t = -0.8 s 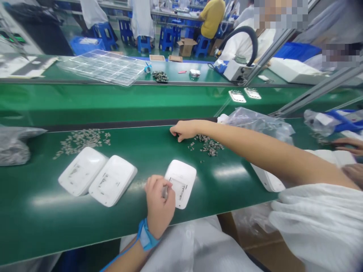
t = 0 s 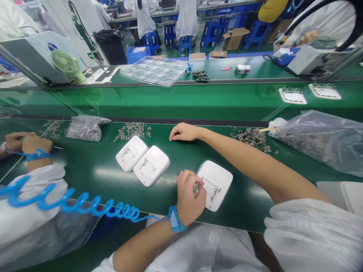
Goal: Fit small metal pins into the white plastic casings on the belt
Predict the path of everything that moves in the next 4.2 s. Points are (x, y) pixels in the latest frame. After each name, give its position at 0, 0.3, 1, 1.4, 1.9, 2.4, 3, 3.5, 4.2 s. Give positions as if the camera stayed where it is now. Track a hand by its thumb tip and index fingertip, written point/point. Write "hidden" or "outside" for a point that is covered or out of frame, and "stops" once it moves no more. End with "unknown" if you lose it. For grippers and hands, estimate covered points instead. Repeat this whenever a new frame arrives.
white plastic casing: (214, 185) (214, 184) (213, 186) (218, 185) (207, 184) (205, 186) (206, 186) (206, 182) (204, 181)
small metal pin: (171, 140) (172, 139) (165, 134) stops
left hand: (196, 188)/(202, 187) (196, 187)/(202, 186) (202, 185)/(206, 187) (203, 185)/(205, 183) (191, 175)/(195, 171) (191, 175)/(194, 172) stops
right hand: (173, 138)/(171, 141) (174, 138)/(172, 139) (239, 147)/(239, 148) (245, 166)/(241, 167) (203, 173)/(199, 175) (200, 174)/(199, 177) (197, 173)/(197, 173) (206, 177)/(202, 180) (206, 175)/(201, 177)

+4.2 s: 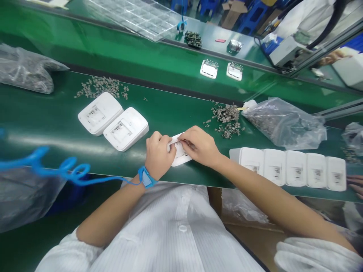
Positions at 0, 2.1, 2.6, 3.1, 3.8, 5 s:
white plastic casing: (180, 150) hidden (113, 137) stops
white plastic casing: (248, 162) (197, 152) (181, 149) (185, 145) (181, 147) (183, 144)
right hand: (184, 140)/(178, 142) (182, 160)/(182, 153) (212, 97)/(210, 98) (198, 108)/(194, 110) (181, 138)/(180, 141) (188, 144)/(184, 147)

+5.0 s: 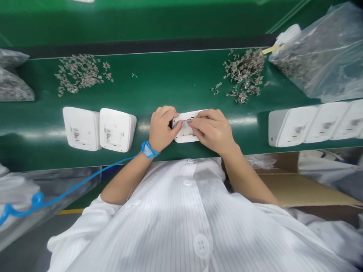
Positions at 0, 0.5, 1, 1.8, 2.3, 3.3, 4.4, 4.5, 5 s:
white plastic casing: (187, 126) (188, 125) (191, 126) (193, 127) (192, 127) (190, 132) (196, 130) (195, 130) (193, 126)
left hand: (180, 120)/(178, 119) (181, 120)/(179, 120) (186, 130)/(186, 132) (188, 133)/(188, 135) (188, 134)/(189, 135) (190, 134)/(189, 135) (189, 136)/(186, 133) (190, 147)/(187, 137) (187, 141)/(187, 137)
right hand: (193, 125)/(189, 127) (191, 126)/(187, 131) (197, 120)/(199, 117) (200, 118)/(199, 119) (201, 117)/(200, 118) (191, 134)/(195, 135) (214, 105)/(212, 106) (226, 108)/(224, 109) (235, 127)/(233, 127)

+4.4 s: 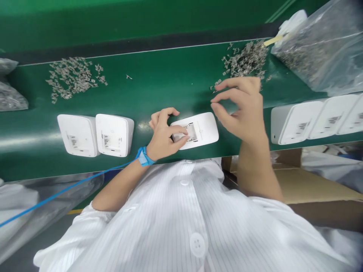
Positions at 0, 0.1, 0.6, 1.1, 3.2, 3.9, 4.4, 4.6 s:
white plastic casing: (196, 131) (195, 130) (193, 127) (188, 122) (145, 128) (134, 120) stops
white plastic casing: (295, 122) (295, 122) (295, 122) (295, 122) (215, 122) (193, 114) (190, 118) (186, 119)
small metal pin: (129, 77) (129, 77) (129, 77) (129, 77) (129, 77) (130, 82) (186, 109) (182, 110)
left hand: (189, 138)/(186, 135) (190, 148)/(186, 138) (187, 143)/(187, 139) (184, 140)/(185, 136) (155, 144)/(148, 134) (196, 147)/(190, 130) (192, 144)/(189, 129) (193, 144)/(189, 130)
right hand: (213, 106)/(211, 107) (226, 109)/(224, 109) (236, 127)/(234, 127) (230, 124)/(228, 125) (201, 135)/(203, 119) (131, 79)/(133, 86) (189, 108)/(186, 110) (188, 109)/(184, 112)

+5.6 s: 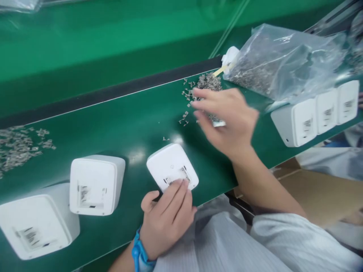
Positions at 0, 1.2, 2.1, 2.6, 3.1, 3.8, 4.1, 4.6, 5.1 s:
white plastic casing: (172, 170) (184, 179) (178, 173) (180, 166) (173, 166) (163, 164) (161, 165) stops
left hand: (191, 204)/(191, 194) (191, 210)/(193, 208) (187, 200)/(187, 190) (191, 199)/(187, 184) (183, 192)/(162, 178) (187, 193)/(169, 179) (181, 191)/(169, 180) (180, 191)/(170, 178) (180, 190)/(173, 176)
right hand: (197, 115)/(185, 112) (205, 120)/(202, 124) (197, 119)/(196, 120) (195, 112)/(187, 116) (180, 145)/(176, 147) (162, 171)/(166, 175) (158, 170)/(163, 172) (157, 163)/(160, 167) (165, 170)/(158, 173)

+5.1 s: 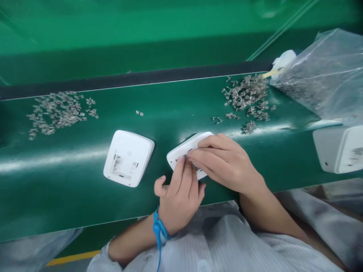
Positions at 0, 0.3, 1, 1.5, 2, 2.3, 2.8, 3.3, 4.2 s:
white plastic casing: (190, 155) (190, 154) (188, 159) (184, 165) (183, 161) (184, 162) (184, 162) (197, 158) (193, 157)
left hand: (202, 181)/(197, 166) (202, 182)/(197, 167) (202, 182)/(196, 164) (206, 186)/(193, 164) (199, 181)/(195, 165) (201, 183)/(196, 166) (199, 184)/(198, 172) (197, 185)/(197, 176) (189, 179)/(192, 175)
right hand: (197, 157)/(191, 158) (194, 158)/(188, 161) (192, 152)/(184, 149) (195, 154)/(191, 159) (189, 150)/(186, 154) (189, 151)/(185, 152) (186, 151)/(182, 154) (235, 135)/(233, 137) (253, 167)/(259, 176)

